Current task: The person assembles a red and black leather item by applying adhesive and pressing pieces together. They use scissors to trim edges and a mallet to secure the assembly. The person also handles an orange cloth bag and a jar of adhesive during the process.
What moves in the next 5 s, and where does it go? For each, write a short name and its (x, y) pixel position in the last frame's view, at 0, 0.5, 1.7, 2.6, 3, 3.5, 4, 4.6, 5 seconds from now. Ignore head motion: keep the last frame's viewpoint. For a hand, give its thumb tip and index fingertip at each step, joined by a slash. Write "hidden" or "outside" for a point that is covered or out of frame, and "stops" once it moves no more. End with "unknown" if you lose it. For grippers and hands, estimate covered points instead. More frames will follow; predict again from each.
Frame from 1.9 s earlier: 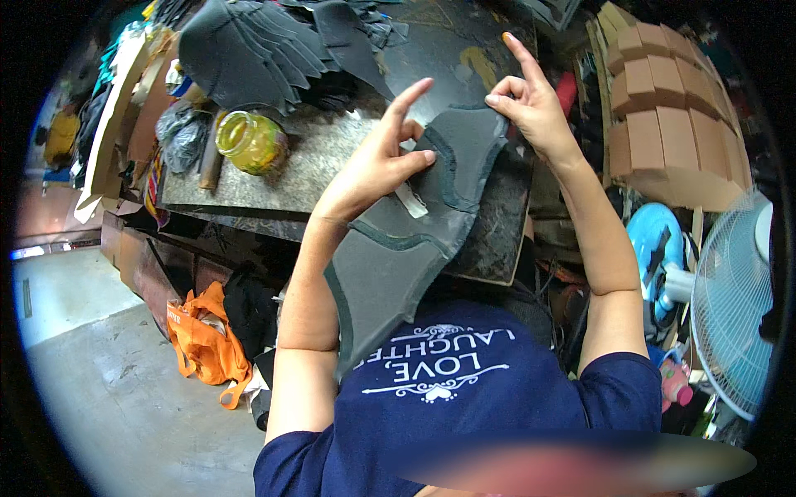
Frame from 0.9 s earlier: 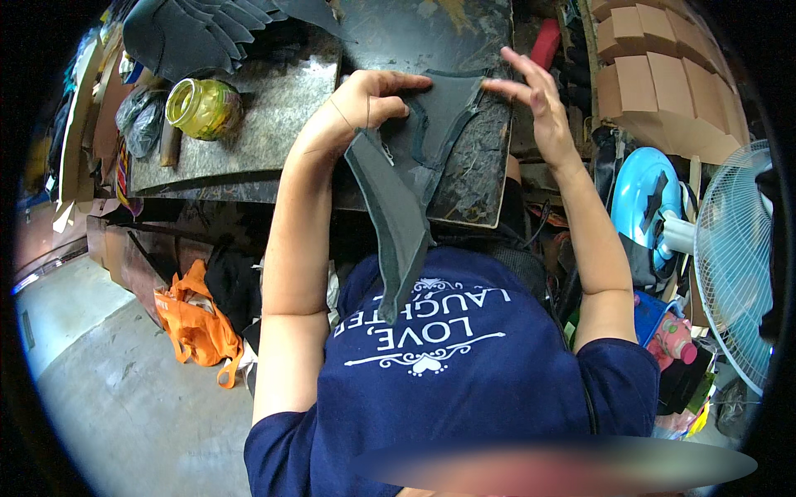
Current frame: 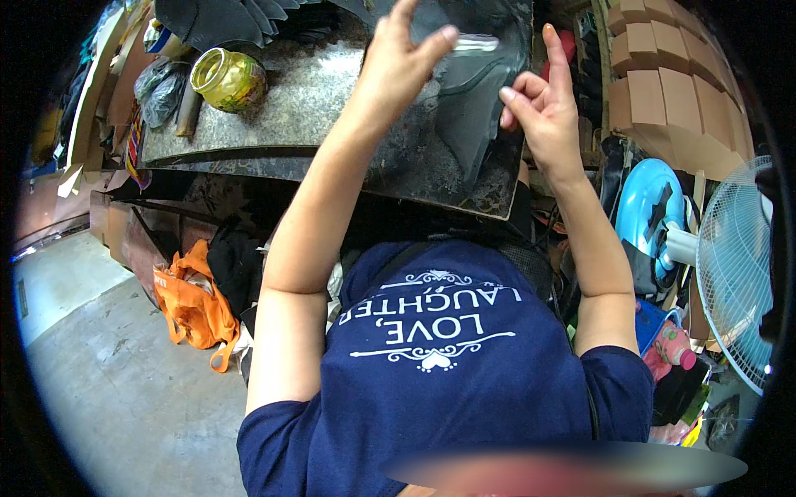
dark grey leather piece: (473, 62) (489, 70) (462, 50) (475, 8) (476, 4) (465, 42) (465, 46) (468, 30) outside
left hand: (447, 46)/(431, 7) (489, 92)/(451, 33) (440, 60)/(441, 36) (468, 35)/(467, 14) (461, 41)/(456, 7) (446, 59)/(444, 32) (438, 59)/(437, 34) (438, 61)/(438, 36) (397, 9)/outside
right hand: (501, 94)/(541, 31) (524, 82)/(556, 38) (467, 140)/(476, 104) (237, 101)/(229, 66) (243, 90)/(242, 49) (484, 108)/(476, 93) (460, 147)/(460, 112) (454, 184)/(465, 155) (544, 75)/(538, 53)

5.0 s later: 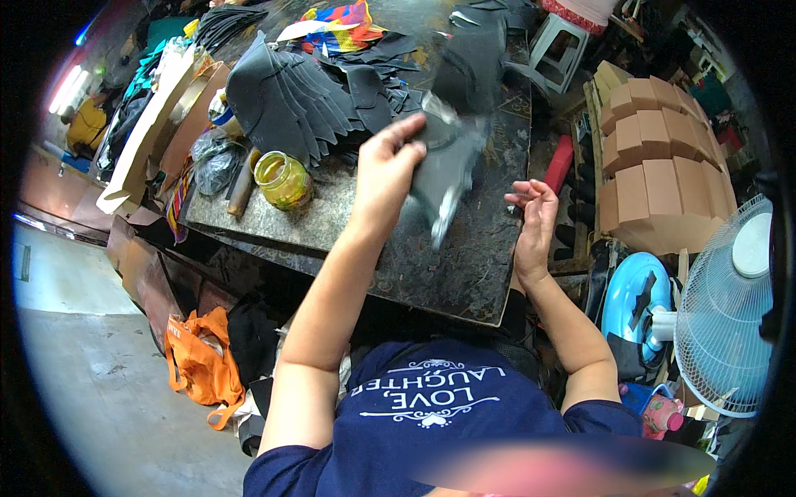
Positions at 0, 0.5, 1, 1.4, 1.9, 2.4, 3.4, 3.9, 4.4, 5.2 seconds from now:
dark grey leather piece: (455, 124) (459, 69) stops
red and black leather piece: (450, 60) (450, 60) (450, 60) (450, 60) (448, 66) (446, 72) (422, 271) (422, 273) (422, 276) (442, 203)
left hand: (422, 146)/(424, 118) (488, 142)/(480, 109) (325, 183)/(238, 174) (327, 183)/(241, 176) (323, 184)/(239, 178) (318, 199)/(274, 184) (433, 239)/(441, 219) (435, 238)/(443, 215) (440, 229)/(444, 207) (442, 145)/(437, 96)
right hand: (533, 201)/(530, 180) (493, 206)/(506, 171) (321, 172)/(289, 139) (288, 193)/(272, 157) (344, 84)/(346, 39) (475, 99)/(496, 44) (527, 214)/(505, 191) (484, 271)/(474, 231) (504, 257)/(474, 235) (468, 275)/(456, 239)

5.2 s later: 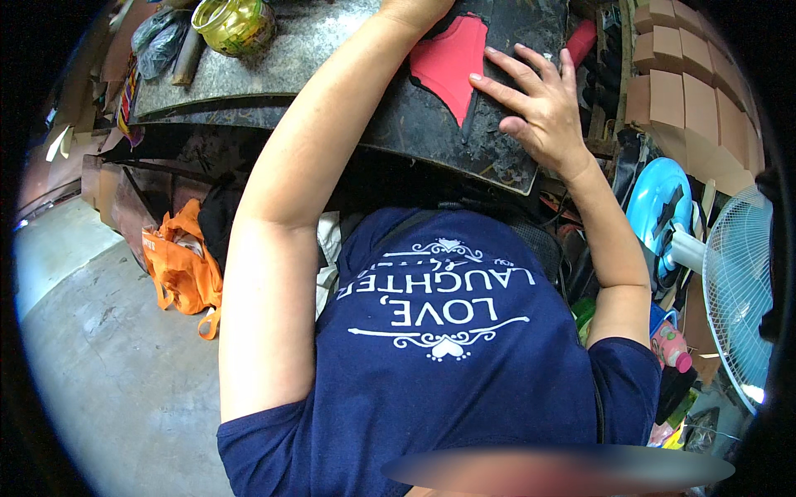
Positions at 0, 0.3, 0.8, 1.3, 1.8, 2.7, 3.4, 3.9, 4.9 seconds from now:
red and black leather piece: (453, 43) (453, 44) (454, 42) (455, 42) (455, 41) outside outside stops
right hand: (493, 127)/(474, 82) (500, 125)/(475, 90) (493, 186)/(467, 139) (486, 128)/(484, 82) (475, 186)/(474, 133) (531, 116)/(541, 56) (385, 10)/outside (250, 33)/outside (479, 78)/(491, 18)

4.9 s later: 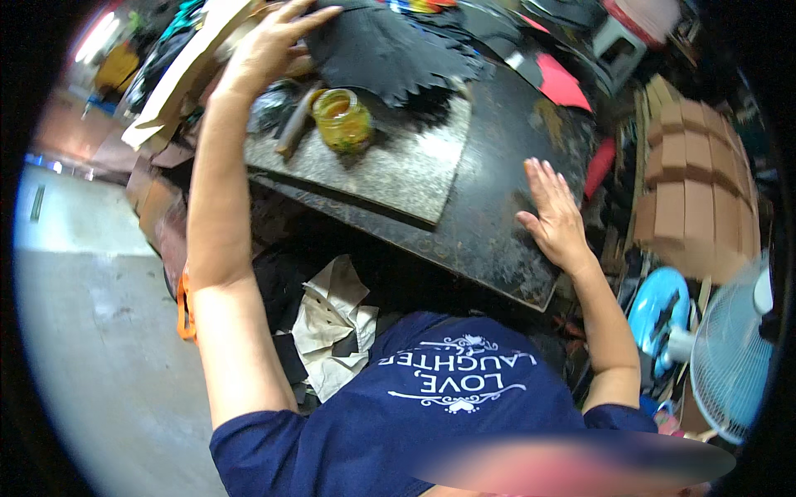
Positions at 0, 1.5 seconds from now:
dark grey leather piece: (342, 43) (461, 247)
left hand: (297, 51)/(335, 11) (473, 197)/(500, 188)
right hand: (516, 213)/(531, 162) (554, 186)/(547, 157)

